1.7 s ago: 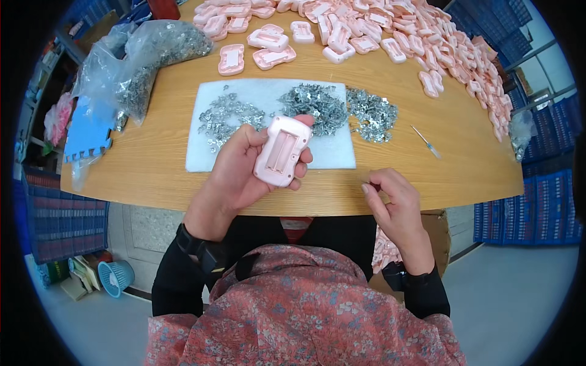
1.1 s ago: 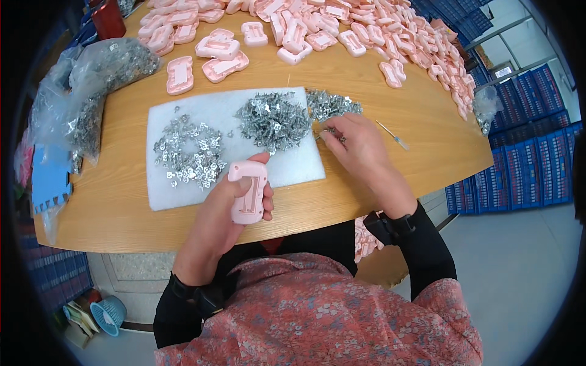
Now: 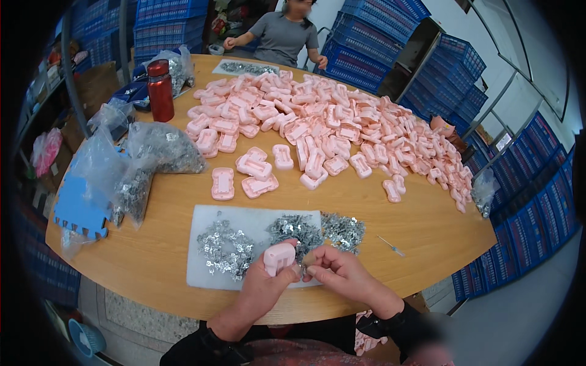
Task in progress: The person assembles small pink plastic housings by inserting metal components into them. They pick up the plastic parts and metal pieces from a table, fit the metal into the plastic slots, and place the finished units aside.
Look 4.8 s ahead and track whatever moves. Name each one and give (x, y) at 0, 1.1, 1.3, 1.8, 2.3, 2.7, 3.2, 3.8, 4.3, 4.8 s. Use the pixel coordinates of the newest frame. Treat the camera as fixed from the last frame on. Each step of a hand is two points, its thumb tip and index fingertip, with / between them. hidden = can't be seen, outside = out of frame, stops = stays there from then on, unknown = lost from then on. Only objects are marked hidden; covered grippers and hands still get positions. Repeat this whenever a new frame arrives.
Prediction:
pink plastic housing: (279, 258) (285, 275) (284, 277) (292, 285) (297, 287) (298, 291) (304, 296) (279, 285) (316, 280) (291, 312)
left hand: (296, 269)/(293, 247) (282, 258)/(300, 252) (269, 253)/(300, 253) (281, 260)/(302, 263) (287, 264)/(309, 272) (288, 264)/(308, 263) (295, 282)/(305, 272) (282, 265)/(301, 270) (302, 279)/(307, 265) (296, 299)/(312, 297)
right hand: (311, 270)/(307, 269) (314, 266)/(314, 265) (314, 271)/(317, 267) (310, 276)/(312, 269) (307, 276)/(312, 270) (306, 277)/(303, 273) (313, 281)/(310, 274) (303, 291)/(303, 281) (324, 293)/(329, 274) (314, 276)/(313, 266)

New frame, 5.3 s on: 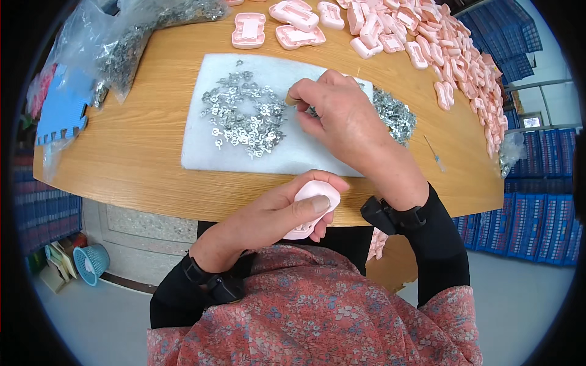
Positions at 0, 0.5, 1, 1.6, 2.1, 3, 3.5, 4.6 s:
pink plastic housing: (311, 209) (311, 207) (311, 205) (290, 160) (299, 165) (314, 191) (316, 191) (298, 184)
right hand: (305, 112)/(298, 102) (296, 122)/(297, 110) (310, 123)/(304, 113) (335, 163)/(336, 148) (341, 167)/(337, 147) (334, 171)/(336, 155) (338, 170)/(343, 151) (356, 178)/(357, 156)

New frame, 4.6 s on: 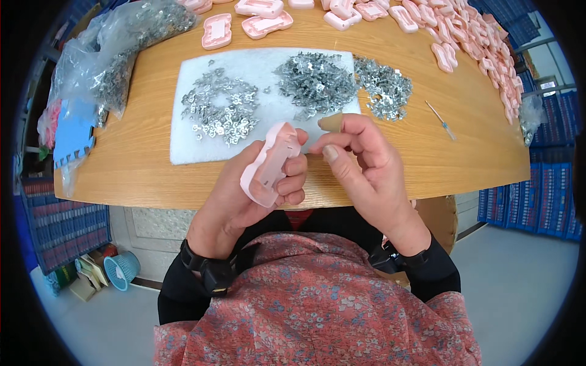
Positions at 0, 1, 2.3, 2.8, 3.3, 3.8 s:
pink plastic housing: (271, 165) (279, 177) (310, 163) (291, 171) (290, 165) (295, 138)
small metal contact: hidden hidden hidden (344, 102) (345, 124) (330, 145)
left hand: (272, 136)/(305, 137) (278, 141)/(318, 152) (323, 161)/(328, 137) (308, 166)/(320, 144) (310, 162)/(320, 138) (326, 150)/(318, 114)
right hand: (328, 151)/(327, 127) (313, 154)/(319, 136) (383, 144)/(389, 135) (348, 107)/(351, 97) (349, 129)/(353, 118) (338, 150)/(347, 136)

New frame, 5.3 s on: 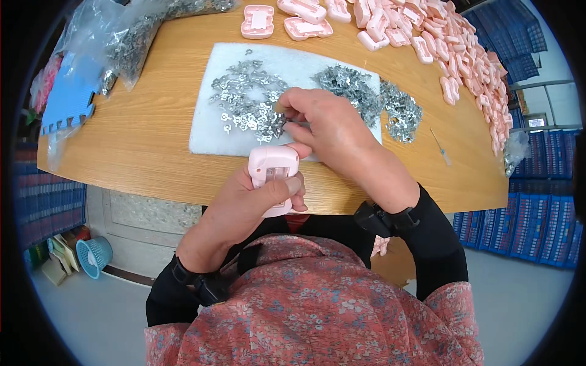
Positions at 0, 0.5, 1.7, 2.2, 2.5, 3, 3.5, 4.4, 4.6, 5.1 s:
pink plastic housing: (274, 178) (264, 168) (297, 174) (299, 174) (302, 177) (294, 175) (274, 162) (266, 164) stops
small metal contact: hidden (312, 124) (303, 149) (316, 150) (307, 156) (412, 156) stops
left hand: (296, 185)/(304, 151) (284, 162)/(291, 131) (276, 131)/(319, 146) (281, 131)/(318, 144) (286, 137)/(322, 155) (275, 134)/(310, 142) (251, 124)/(292, 123) (252, 125)/(285, 122) stops
right hand: (293, 125)/(290, 111) (312, 119)/(316, 109) (317, 153)/(324, 144) (327, 156)/(332, 147) (321, 159)/(321, 148) (359, 148)/(361, 139) (368, 170)/(373, 159) (423, 163)/(427, 158) (421, 163)/(421, 158) (439, 153)/(443, 146)

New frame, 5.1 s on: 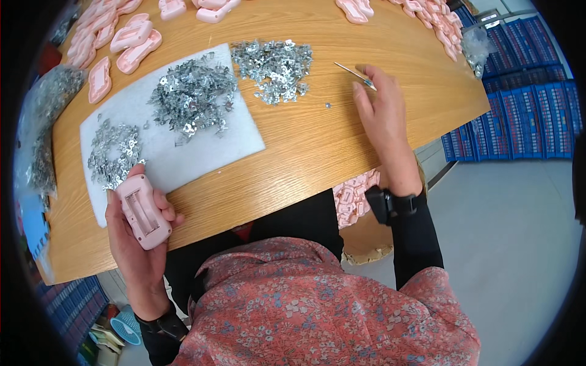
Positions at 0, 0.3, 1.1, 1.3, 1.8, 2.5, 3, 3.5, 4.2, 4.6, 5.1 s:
pink plastic housing: (144, 211) (144, 213) (144, 212) (145, 211) (144, 213) (143, 212) (144, 211) (190, 190) (212, 187) (220, 199) (223, 196)
small metal contact: (328, 105) (328, 105) (328, 105) (329, 101) (341, 91) (344, 89) (354, 62) (270, 134) (244, 167) (228, 171) (233, 172)
small screwdriver: (361, 78) (362, 84) (341, 109) (342, 107) (354, 97) (359, 95) (371, 109) stops
left hand: (111, 189)/(141, 164) (112, 190)/(141, 165) (113, 189)/(141, 164) (113, 189)/(142, 164) (111, 192)/(142, 165) (112, 189)/(141, 164) (113, 188)/(141, 164) (210, 184)/(201, 139) (229, 179)/(231, 147) (183, 159)/(236, 164) (189, 159)/(236, 157)
right hand: (360, 87)/(362, 76) (363, 91)/(364, 85) (351, 114)/(347, 107) (351, 116)/(350, 108) (360, 103)/(359, 97) (354, 93)/(353, 85) (357, 57)/(355, 63) (275, 130)/(273, 137) (249, 171)/(250, 169) (231, 179)/(237, 177) (239, 179)/(241, 173)

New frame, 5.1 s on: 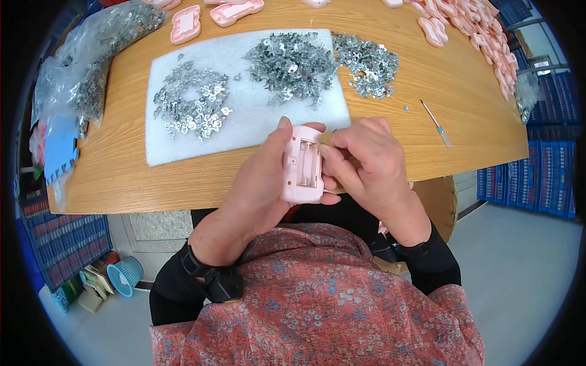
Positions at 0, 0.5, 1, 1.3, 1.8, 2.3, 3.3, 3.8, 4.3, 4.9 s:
pink plastic housing: (303, 165) (318, 173) (320, 180) (279, 167) (273, 168) (275, 172) (387, 200) hidden hidden hidden
left hand: (281, 120)/(325, 132) (295, 125)/(322, 128) (315, 161)/(316, 139) (297, 139)/(312, 140) (277, 134)/(305, 144) (280, 132)/(321, 130) (369, 175)/(379, 181) (313, 133)/(312, 135) outside outside
right hand: (327, 151)/(332, 146) (338, 135)/(328, 120) (330, 149)/(330, 126) (338, 140)/(335, 121) (310, 147)/(314, 122) (324, 148)/(317, 127) (413, 205)/(401, 193) (451, 205)/(448, 197) (437, 158)/(441, 155) (435, 149)/(439, 146)

